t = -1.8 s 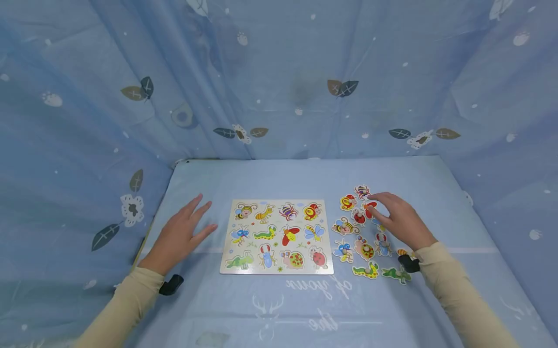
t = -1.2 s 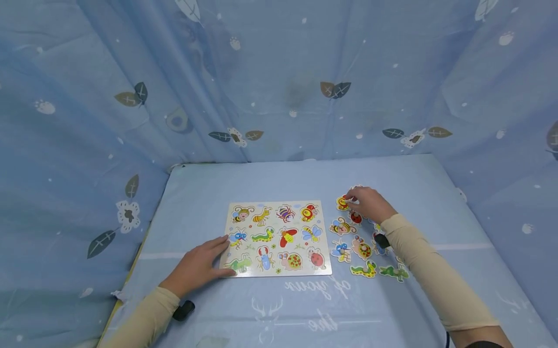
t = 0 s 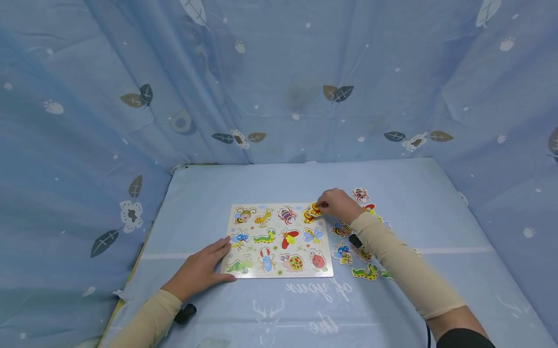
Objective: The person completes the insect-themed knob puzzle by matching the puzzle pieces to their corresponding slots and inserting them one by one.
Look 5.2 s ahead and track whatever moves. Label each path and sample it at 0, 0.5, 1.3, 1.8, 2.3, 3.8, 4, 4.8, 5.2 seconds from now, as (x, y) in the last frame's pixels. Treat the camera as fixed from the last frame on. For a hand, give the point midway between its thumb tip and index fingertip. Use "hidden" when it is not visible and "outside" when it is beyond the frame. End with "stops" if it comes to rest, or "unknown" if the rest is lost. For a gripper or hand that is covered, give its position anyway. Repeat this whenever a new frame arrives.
striped spider puzzle piece: (360, 195) (360, 195) (360, 195) (359, 195) (359, 194) (284, 216) stops
right hand: (315, 209) (306, 216) (314, 211) (358, 194) (357, 195) (281, 216) (282, 216) (334, 203) (367, 213)

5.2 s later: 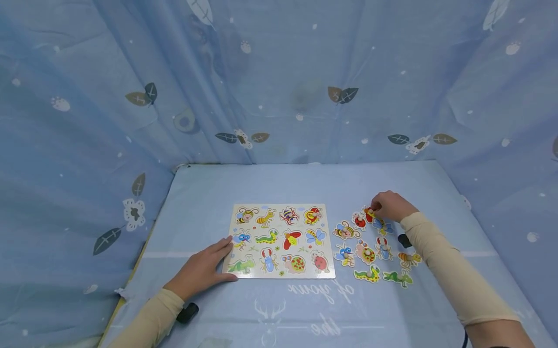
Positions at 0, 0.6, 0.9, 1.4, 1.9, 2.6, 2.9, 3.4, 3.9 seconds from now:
red-winged firefly puzzle piece: (370, 214) (369, 215) (369, 215) (364, 210) (336, 213) (293, 235) (289, 239) stops
right hand: (370, 214) (366, 215) (366, 215) (363, 211) (334, 212) (293, 231) (289, 236) (287, 240) (287, 240)

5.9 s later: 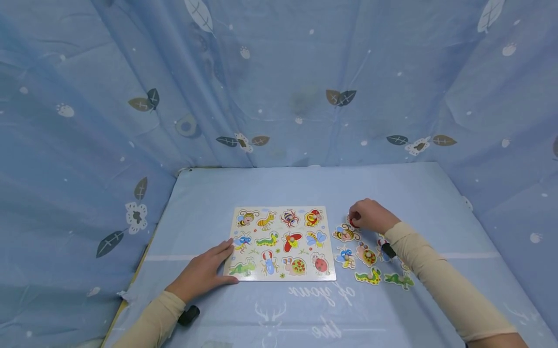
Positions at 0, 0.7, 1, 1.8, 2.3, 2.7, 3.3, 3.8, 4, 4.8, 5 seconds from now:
red ladybug puzzle piece: (353, 220) (323, 253) (322, 261) stops
blue-winged dragonfly puzzle piece: (383, 228) (383, 228) (383, 228) (383, 228) (383, 228) (383, 228) (380, 225) (381, 226) (380, 226) (339, 226) (324, 232)
right hand: (349, 224) (318, 253) (318, 262) (316, 265) (316, 263) (335, 240) (372, 228) (380, 232) (381, 233) (339, 231) (324, 236)

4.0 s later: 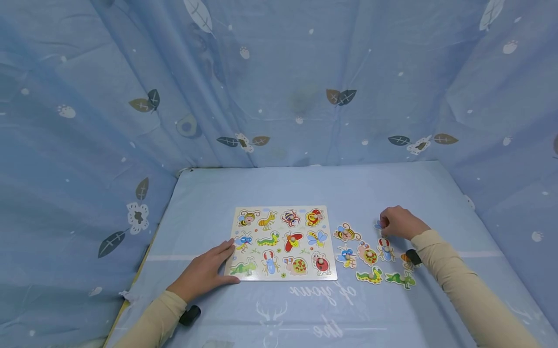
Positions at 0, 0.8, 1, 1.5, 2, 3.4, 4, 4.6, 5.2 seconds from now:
blue-winged dragonfly puzzle piece: (381, 225) (340, 225) (324, 232) (315, 237) stops
bee puzzle piece: (346, 233) (346, 233) hidden hidden hidden (343, 233) (333, 228) (283, 222) (244, 221)
right hand: (382, 232) (340, 230) (325, 236) (314, 240) (314, 242) (339, 237) (330, 229) (280, 221) (244, 219)

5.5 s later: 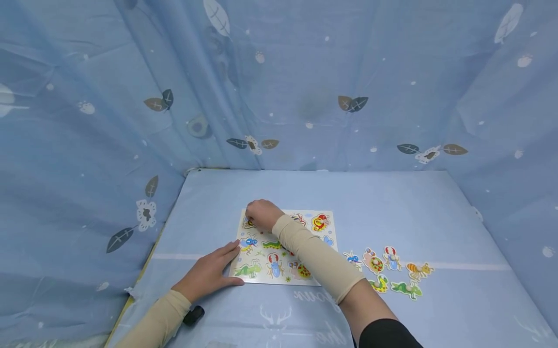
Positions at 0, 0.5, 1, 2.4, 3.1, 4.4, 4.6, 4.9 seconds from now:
snail puzzle piece: (374, 262) (374, 262) (374, 262) (374, 259) (373, 258) (299, 268) stops
right hand: (248, 221) (246, 222) (248, 221) (370, 260) (371, 261) (299, 272) stops

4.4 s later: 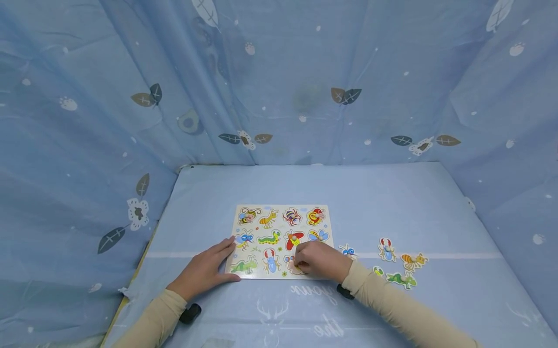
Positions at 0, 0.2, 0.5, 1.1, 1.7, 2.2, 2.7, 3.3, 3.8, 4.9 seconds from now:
blue stag beetle puzzle piece: (387, 249) (387, 249) (387, 249) (387, 249) (386, 249) (386, 249) (385, 248) (340, 235) hidden (270, 262)
right hand: (295, 267) (295, 268) (294, 268) (303, 262) (364, 246) (383, 251) (382, 252) (337, 239) unknown

